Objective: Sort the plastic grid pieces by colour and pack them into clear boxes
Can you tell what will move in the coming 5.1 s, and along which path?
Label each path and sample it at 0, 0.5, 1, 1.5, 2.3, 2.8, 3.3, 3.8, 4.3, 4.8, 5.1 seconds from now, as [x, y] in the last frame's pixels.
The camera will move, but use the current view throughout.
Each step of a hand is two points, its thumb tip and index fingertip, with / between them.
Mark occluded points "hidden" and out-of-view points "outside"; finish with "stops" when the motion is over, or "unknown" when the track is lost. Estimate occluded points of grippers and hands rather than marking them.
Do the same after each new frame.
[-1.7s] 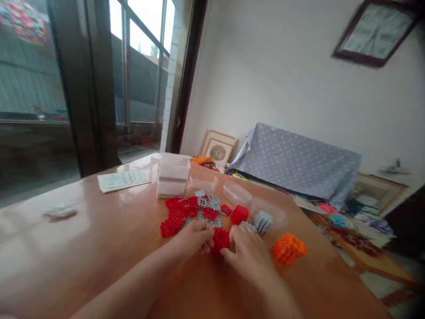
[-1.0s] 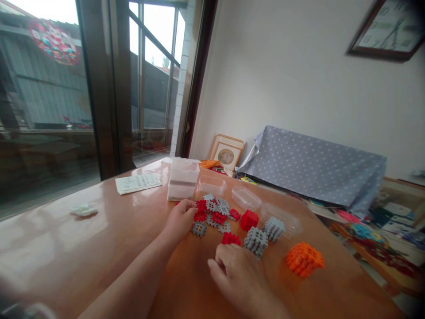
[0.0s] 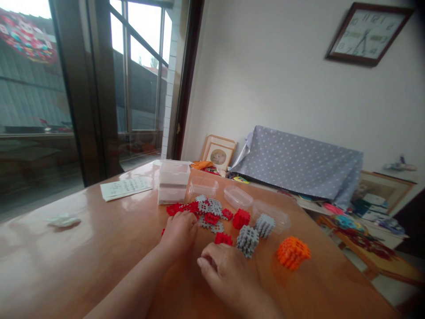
grey plastic grid piece: [202, 232] [209, 231] [216, 236] [255, 226] [251, 230] [248, 231] [248, 231] [248, 231] [248, 231] [248, 231] hidden
grey plastic grid piece: hidden hidden hidden hidden hidden [205, 224] [205, 224] [206, 227] [203, 232] [212, 218] [221, 228]
left hand: [197, 224]/[195, 230] [206, 217]/[202, 228] [211, 221]/[209, 231] [206, 216]/[204, 223] [207, 217]/[205, 225] [199, 211]/[196, 218] unknown
right hand: [205, 261]/[205, 266] [218, 245]/[222, 219] [223, 250]/[222, 228] [260, 236]/[260, 225] [255, 238]/[256, 227] [257, 235]/[255, 226] [253, 225]/[251, 223] [255, 224]/[250, 228] [258, 224]/[252, 226] [255, 225]/[249, 226] [239, 238]/[234, 221]

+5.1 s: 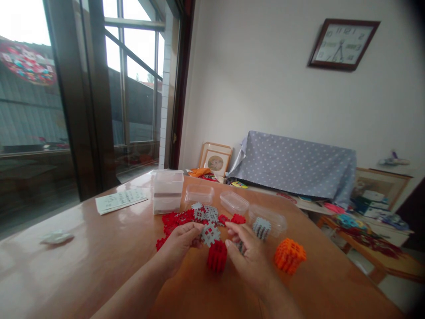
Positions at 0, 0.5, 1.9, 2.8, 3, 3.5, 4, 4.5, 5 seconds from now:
grey plastic grid piece: [211, 234] [214, 245] [247, 236] hidden hidden hidden [246, 235] stops
red plastic grid piece: hidden hidden hidden [184, 227] [184, 227] [183, 226] [201, 233] [209, 242] [213, 238]
left hand: [203, 227]/[205, 237] [208, 234]/[210, 244] [203, 229]/[204, 235] [183, 218]/[180, 222] [183, 238]/[179, 234] [186, 231]/[185, 228] [196, 225]/[200, 224] [207, 233]/[207, 232] [206, 232]/[207, 231]
right hand: [231, 243]/[226, 227] [225, 258]/[217, 232] [252, 242]/[253, 230] [232, 237]/[238, 251] [235, 236]/[239, 249] [232, 236]/[236, 249] [214, 247]/[214, 238] [215, 248]/[215, 229] [219, 245]/[218, 229]

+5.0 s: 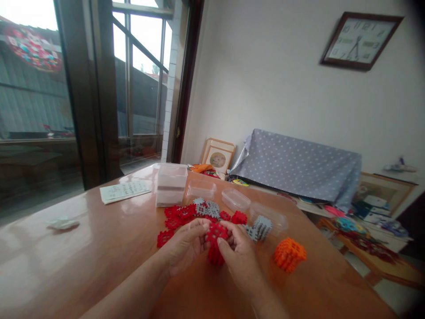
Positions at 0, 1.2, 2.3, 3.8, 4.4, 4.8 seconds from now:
red plastic grid piece: [216, 233] [218, 239] [221, 240] [219, 240] hidden hidden
red plastic grid piece: [165, 238] [165, 238] [165, 238] [198, 236] [208, 244] [212, 227]
left hand: [209, 227]/[210, 226] [212, 233]/[213, 232] [210, 237]/[209, 233] [201, 224]/[203, 223] [209, 226]/[208, 234] [213, 234]/[208, 235]
right hand: [221, 240]/[221, 225] [224, 252]/[223, 235] [228, 249]/[228, 237] [211, 252]/[213, 225] [212, 253]/[212, 229] [221, 239]/[222, 222]

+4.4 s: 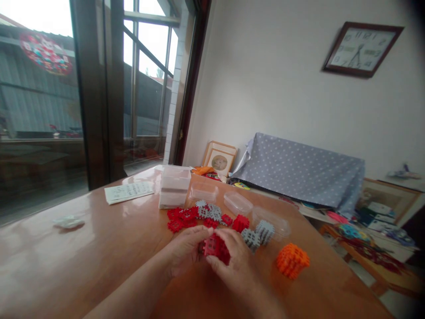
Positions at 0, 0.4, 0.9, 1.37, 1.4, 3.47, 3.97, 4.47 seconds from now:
red plastic grid piece: [212, 246] [216, 230] [220, 235] [224, 235] [225, 235] [224, 243] stops
left hand: [213, 228]/[211, 237] [216, 236]/[212, 238] [216, 234]/[211, 238] [214, 229]/[216, 238] [213, 227]/[215, 237] unknown
right hand: [215, 256]/[215, 232] [225, 242]/[225, 225] [222, 246]/[226, 224] [229, 247]/[228, 227] [230, 247]/[228, 227] [235, 252]/[230, 244] unknown

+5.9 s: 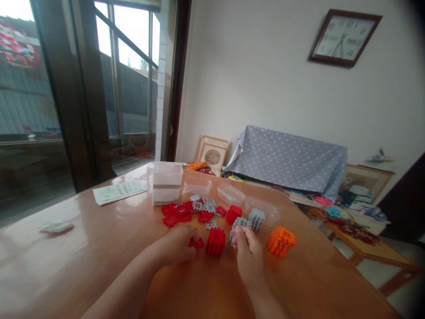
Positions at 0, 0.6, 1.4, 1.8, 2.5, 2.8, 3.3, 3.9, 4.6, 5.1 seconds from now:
red plastic grid piece: [196, 243] [210, 243] [216, 236] [219, 232] [217, 233] [217, 234] [217, 234] [217, 234] hidden hidden
red plastic grid piece: hidden [183, 257] [183, 257] [183, 257] [183, 257] [183, 257] [180, 255] [189, 254] [214, 229] [214, 228]
left hand: [192, 251]/[196, 248] [211, 234]/[207, 241] [210, 231]/[209, 228] [209, 227]/[209, 225] [208, 231]/[208, 229] [197, 219]/[196, 217] [196, 215]/[195, 218] [208, 222]/[204, 230] stops
right hand: [239, 229]/[233, 239] [216, 249]/[215, 229] [221, 249]/[222, 224] [222, 242]/[226, 225] [222, 241]/[225, 227] [203, 257]/[199, 243] [177, 270]/[181, 262] [199, 255]/[193, 262] [225, 234]/[227, 221] [221, 240]/[223, 220]

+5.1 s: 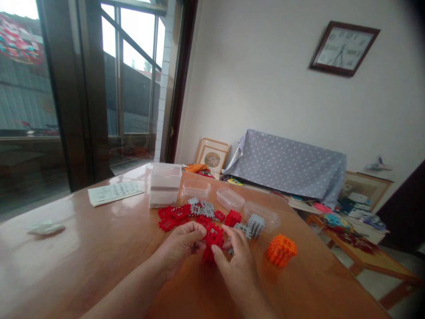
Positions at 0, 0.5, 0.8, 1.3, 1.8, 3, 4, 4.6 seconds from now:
red plastic grid piece: [213, 235] [209, 241] [208, 246] [219, 235] [216, 238] stops
left hand: [206, 231]/[202, 236] [204, 227]/[203, 236] [206, 228]/[206, 238] [204, 226]/[204, 234] [207, 235]/[204, 238] [193, 228]/[194, 229] [208, 226]/[204, 237] [213, 228]/[207, 244]
right hand: [220, 247]/[223, 227] [218, 252]/[218, 231] [214, 258]/[214, 235] [223, 244]/[226, 229] [227, 248]/[226, 238] [229, 267]/[227, 274] [228, 265]/[226, 268] [218, 265]/[214, 268]

